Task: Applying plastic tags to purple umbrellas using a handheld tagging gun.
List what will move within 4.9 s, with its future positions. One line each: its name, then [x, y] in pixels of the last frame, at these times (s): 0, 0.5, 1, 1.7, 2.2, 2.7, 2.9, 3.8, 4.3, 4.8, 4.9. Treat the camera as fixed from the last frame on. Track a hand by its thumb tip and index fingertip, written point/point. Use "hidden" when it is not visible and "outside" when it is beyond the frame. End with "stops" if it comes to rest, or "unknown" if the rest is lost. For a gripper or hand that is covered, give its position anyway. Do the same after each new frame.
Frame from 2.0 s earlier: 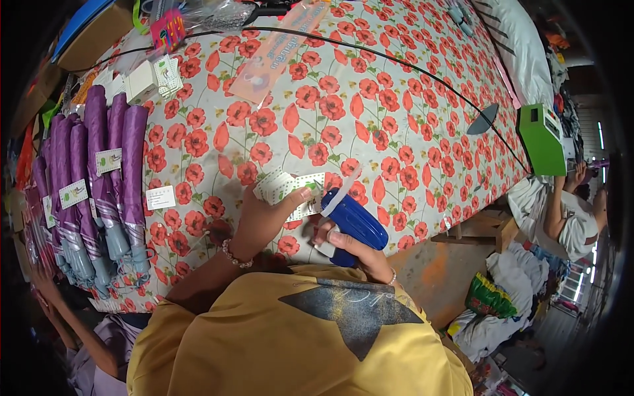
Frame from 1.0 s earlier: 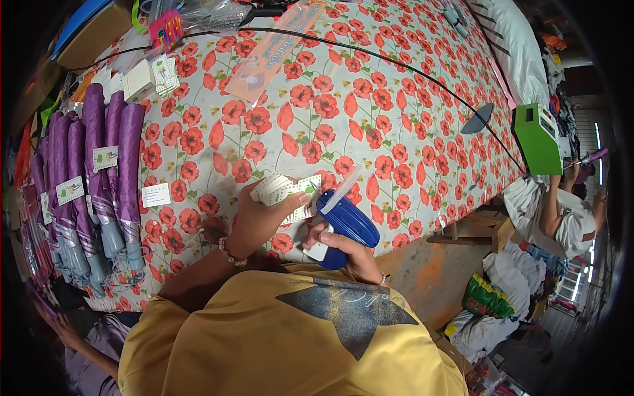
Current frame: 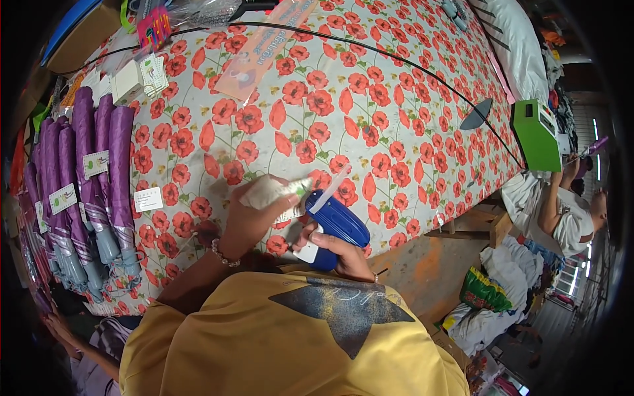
blue tagging gun: [337, 222] [358, 204] [357, 205] [371, 210] [368, 203] [366, 209] stops
stack of paper tags: [266, 192] [200, 183] [221, 168] [210, 147] [239, 93] [239, 33] [260, 56] [269, 125] [240, 16] outside outside
orange plastic packet: [263, 49] [263, 49] [263, 49] [263, 49] [271, 39] [298, 15] [298, 19] [278, 33] stops
plastic-wrapped tool with black handle: [216, 10] [216, 10] [216, 10] [216, 10] [216, 10] [216, 10] [216, 10] [216, 10] [213, 9] [209, 19] [206, 19]
white and green paper tag: [294, 196] [324, 178] [330, 180] [339, 184] [336, 179] [335, 185] stops
left hand: [290, 198]/[287, 191] [241, 181]/[239, 162] [245, 163]/[237, 161] [240, 155]/[237, 142] [241, 97]/[240, 77] [230, 42]/[231, 28] [258, 63]/[260, 47] [283, 122]/[283, 109] [229, 25]/[230, 14] outside outside
right hand: [316, 238]/[308, 224] [339, 216]/[332, 206] [335, 219]/[336, 179] [347, 222]/[344, 196] [344, 216]/[341, 193] [346, 221]/[341, 198] [345, 219]/[339, 199] [342, 217]/[337, 201] [344, 222]/[336, 206] [342, 218]/[334, 215] [343, 218]/[335, 214]

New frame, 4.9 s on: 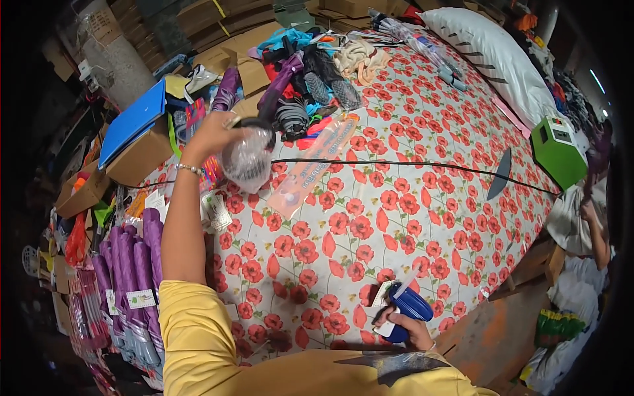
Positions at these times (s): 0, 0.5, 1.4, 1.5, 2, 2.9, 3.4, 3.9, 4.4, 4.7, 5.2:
blue tagging gun: [410, 305] [408, 307] [498, 225] [484, 252] [483, 311] [391, 314] [382, 310] [384, 311] [382, 310] [381, 310] [471, 316]
stack of paper tags: [233, 122] [319, 200] [377, 262] [397, 244] [401, 244] [322, 284] [329, 304] [332, 305] [341, 313] [345, 317] [320, 304]
purple folded umbrella: hidden [503, 182] [473, 194] [463, 205] [412, 232] [341, 277] [341, 282] [337, 283] [335, 284] [337, 286] [337, 277]
plastic-wrapped tool with black handle: [248, 156] [221, 96] stops
white and green paper tag: [383, 295] [379, 294] hidden hidden hidden [361, 302] [352, 299] [354, 301] [352, 295] [351, 291] [349, 285]
left hand: [242, 133]/[232, 132] [337, 201]/[334, 194] [383, 267]/[381, 256] [403, 248]/[398, 232] [392, 254]/[396, 239] [332, 286]/[326, 273] [337, 299]/[335, 291] [335, 310]/[336, 291] [344, 316]/[342, 295] [347, 322]/[346, 298] [324, 304]/[321, 287]
right hand: [393, 317]/[386, 315] [392, 320]/[388, 307] [489, 238]/[496, 219] [472, 267]/[479, 242] [463, 325]/[466, 299] [372, 331]/[367, 308] [366, 328]/[363, 297] [366, 331]/[364, 297] [370, 329]/[362, 300] [370, 327]/[361, 301] [465, 317]/[451, 302]

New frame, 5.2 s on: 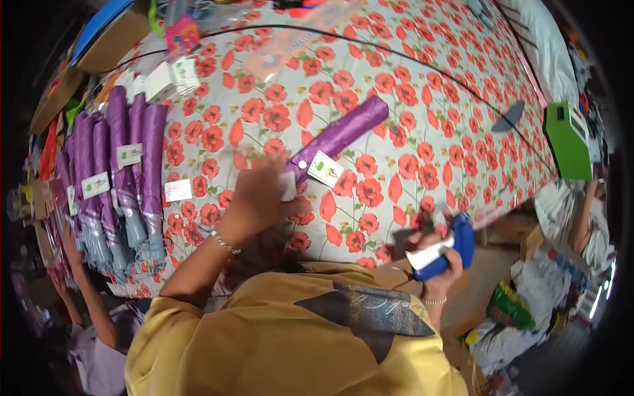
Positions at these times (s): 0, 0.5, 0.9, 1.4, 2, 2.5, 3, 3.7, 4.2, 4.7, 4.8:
blue tagging gun: [453, 247] [391, 213] [361, 178] [382, 165] [412, 153] [402, 167] [386, 185] [327, 193] [342, 301] [331, 300] [336, 307]
stack of paper tags: [287, 186] [121, 202] [98, 233] [266, 338] [280, 338] hidden hidden [248, 314] [260, 294] [275, 299] [273, 295]
purple folded umbrella: [312, 153] [118, 173] [96, 218] hidden hidden hidden hidden hidden hidden hidden hidden
red plastic stool: hidden hidden hidden [266, 327] [281, 321] [305, 324] [301, 316] hidden hidden hidden hidden
white and green paper tag: [325, 169] [129, 168] [92, 202] hidden hidden hidden hidden hidden hidden hidden hidden
white and green paper tag: hidden hidden hidden hidden hidden hidden hidden hidden [269, 290] [284, 293] [284, 289]
left hand: [293, 188]/[292, 166] [134, 204]/[120, 192] [108, 233]/[92, 228] [264, 331]/[264, 331] [286, 329]/[285, 328] [305, 332]/[303, 329] [278, 312]/[276, 306] [257, 327]/[262, 307] [272, 298]/[276, 280] [288, 302]/[295, 287] [282, 299]/[281, 282]
right hand: [447, 247]/[435, 223] [415, 203]/[375, 188] [360, 178]/[350, 177] [378, 167]/[370, 154] [411, 153]/[403, 134] [396, 169]/[387, 155] [383, 191]/[380, 188] [320, 205]/[318, 174] [335, 307]/[320, 296] [323, 310]/[307, 298] [327, 318]/[310, 307]

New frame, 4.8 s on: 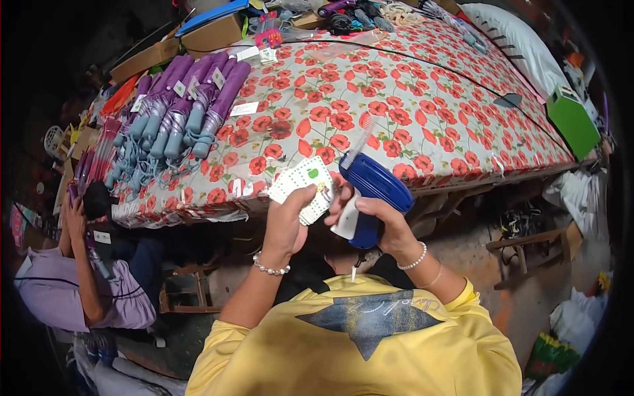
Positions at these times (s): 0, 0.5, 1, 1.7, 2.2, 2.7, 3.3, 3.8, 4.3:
blue tagging gun: [375, 187] [366, 210] [360, 208] [401, 184] [457, 196] [495, 105] [439, 136] [433, 153] [426, 206]
stack of paper tags: [300, 187] [284, 198] [301, 218] [254, 136] [302, 136] [357, 170] [378, 116] [377, 117] [375, 154]
purple folded umbrella: hidden hidden hidden hidden [533, 106] [474, 90] [420, 119] [357, 148] [335, 159]
white and green paper tag: [315, 177] [314, 188] [317, 198] [364, 165] [433, 159] hidden hidden [402, 130] [399, 192]
left hand: [310, 186]/[313, 174] [303, 199]/[297, 187] [318, 214]/[310, 196] [279, 138]/[274, 123] [321, 147]/[313, 120] [352, 179]/[352, 159] [384, 123]/[371, 119] [380, 142]/[372, 127] [360, 162]/[356, 152]
right hand: [364, 206]/[344, 194] [351, 228]/[339, 219] [349, 222]/[331, 220] [378, 197]/[366, 208] [430, 204]/[444, 167] [491, 111]/[502, 93] [438, 150]/[444, 120] [424, 168]/[408, 158] [415, 216]/[399, 205]

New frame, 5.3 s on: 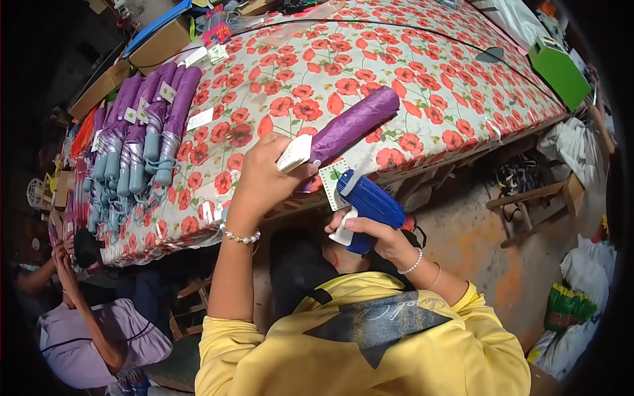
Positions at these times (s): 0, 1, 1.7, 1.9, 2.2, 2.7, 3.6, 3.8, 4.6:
blue tagging gun: [369, 204] [354, 210] [355, 211] [357, 213] [378, 207] [388, 221] [441, 202] [437, 201] [383, 214]
stack of paper tags: [294, 153] [291, 173] [297, 182] [312, 191] [337, 189] [304, 148] [141, 163] [98, 124] [252, 202]
purple folded umbrella: [319, 148] [327, 153] [327, 152] [306, 156] [281, 178] [274, 167] [137, 141] [94, 112] hidden
white and green paper tag: [334, 182] [320, 187] [324, 189] [326, 188] [329, 186] [334, 184] [173, 154] [116, 115] hidden
left hand: [308, 168]/[299, 151] [294, 182]/[304, 164] [301, 186]/[307, 164] [308, 193]/[312, 168] [319, 185]/[321, 176] [301, 163]/[295, 153] [152, 180]/[141, 154] [102, 143]/[97, 135] [239, 201]/[263, 174]
right hand: [351, 224]/[339, 202] [334, 228]/[332, 193] [332, 228]/[332, 193] [329, 229]/[328, 200] [357, 209]/[345, 212] [377, 239]/[358, 234] [424, 215]/[415, 183] [421, 216]/[408, 188] [359, 241]/[359, 206]

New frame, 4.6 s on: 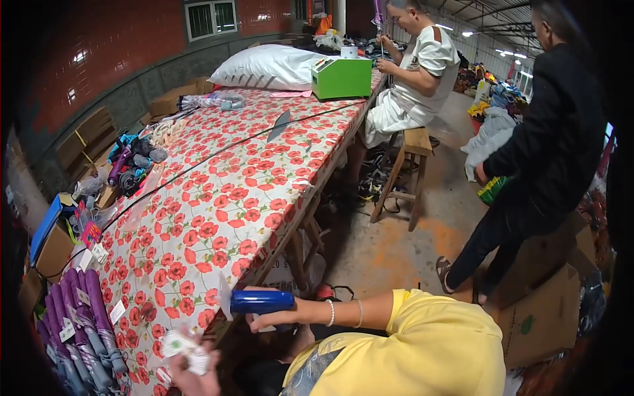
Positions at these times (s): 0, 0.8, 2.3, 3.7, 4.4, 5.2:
blue tagging gun: [262, 302] [301, 306] [293, 300] [307, 289] [302, 294] [297, 295]
stack of paper tags: [185, 350] [229, 332] [258, 336] [155, 301] [159, 318] [154, 321]
white and green paper tag: hidden [246, 330] hidden [269, 300] [265, 306] [264, 308]
left hand: [176, 354]/[178, 328] [238, 331]/[223, 318] [266, 322]/[255, 312] [161, 300]/[148, 289] [153, 311]/[153, 299] [160, 307]/[157, 300]
right hand: [260, 328]/[244, 308] [299, 331]/[285, 321] [288, 319]/[288, 335] [300, 310]/[299, 328] [298, 316]/[296, 330] [293, 314]/[292, 326]

